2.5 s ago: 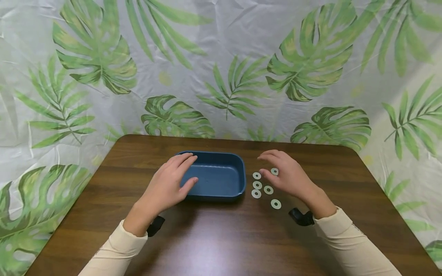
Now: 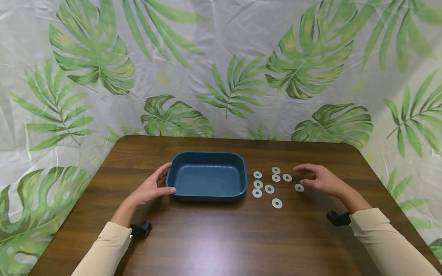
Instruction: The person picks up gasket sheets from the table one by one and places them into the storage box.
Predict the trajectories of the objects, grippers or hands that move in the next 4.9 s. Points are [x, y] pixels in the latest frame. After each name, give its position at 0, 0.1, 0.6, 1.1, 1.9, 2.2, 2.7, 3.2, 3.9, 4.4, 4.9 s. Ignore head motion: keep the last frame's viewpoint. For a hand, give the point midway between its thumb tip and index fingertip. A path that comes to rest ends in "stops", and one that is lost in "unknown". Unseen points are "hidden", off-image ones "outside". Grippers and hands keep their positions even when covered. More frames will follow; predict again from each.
silver ring gasket: [299, 188] [299, 188] [299, 188] [298, 187] [300, 186] [300, 186] [300, 186] [298, 180] [281, 166] [265, 157] [252, 152]
right hand: [298, 176] [300, 177] [301, 184] [299, 186] [298, 185] [300, 186] [300, 186] [298, 181] [282, 167] [266, 158] [253, 153]

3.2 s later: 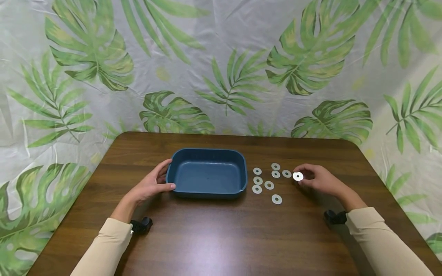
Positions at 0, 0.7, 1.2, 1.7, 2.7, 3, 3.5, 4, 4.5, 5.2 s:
silver ring gasket: [298, 176] [281, 162] [265, 154] [252, 148] [233, 151] [232, 151] [230, 170] stops
right hand: [298, 177] [282, 163] [266, 155] [253, 149] [234, 152] [234, 152] [234, 149] [253, 150] [275, 154] [289, 167]

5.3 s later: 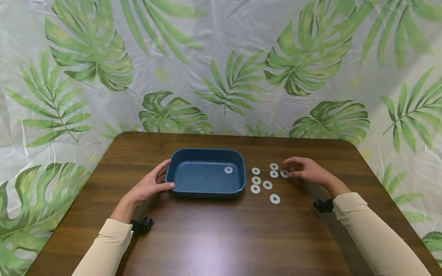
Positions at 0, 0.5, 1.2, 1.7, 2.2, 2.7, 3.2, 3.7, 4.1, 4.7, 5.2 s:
silver ring gasket: [285, 173] [285, 173] [285, 174] [287, 173] [287, 174] [287, 173] [288, 173] [289, 162] [279, 154] [255, 148] [230, 147]
right hand: [288, 169] [288, 171] [286, 173] [288, 173] [288, 173] [288, 173] [288, 173] [289, 162] [280, 155] [256, 149] [231, 148]

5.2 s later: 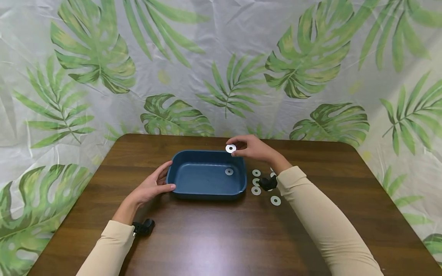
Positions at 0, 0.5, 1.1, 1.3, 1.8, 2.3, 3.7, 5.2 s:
silver ring gasket: [231, 149] [221, 150] [218, 153] [217, 153] [219, 174] stops
right hand: [232, 149] [223, 151] [219, 153] [218, 153] [228, 152] [252, 160] [278, 199] [277, 198]

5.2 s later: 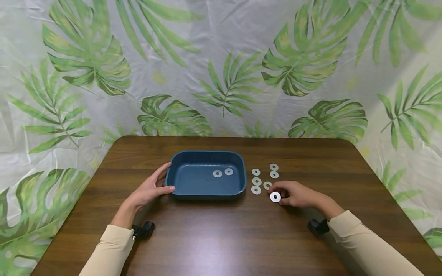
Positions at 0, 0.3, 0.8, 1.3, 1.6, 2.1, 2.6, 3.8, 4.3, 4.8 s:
silver ring gasket: [276, 197] [275, 197] [275, 196] [275, 192] [276, 180] [268, 167] [262, 157] [222, 158] [220, 162] [225, 190]
right hand: [277, 197] [276, 196] [275, 196] [275, 192] [276, 180] [269, 168] [263, 158] [223, 159] [221, 163] [224, 161]

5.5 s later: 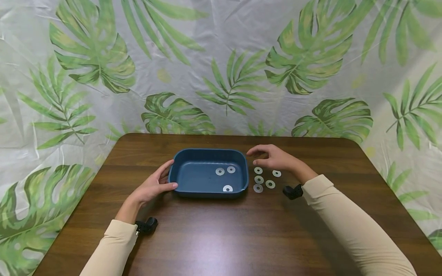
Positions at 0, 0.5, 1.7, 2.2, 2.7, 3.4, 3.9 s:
right hand: [252, 158] [266, 156] [278, 163] stops

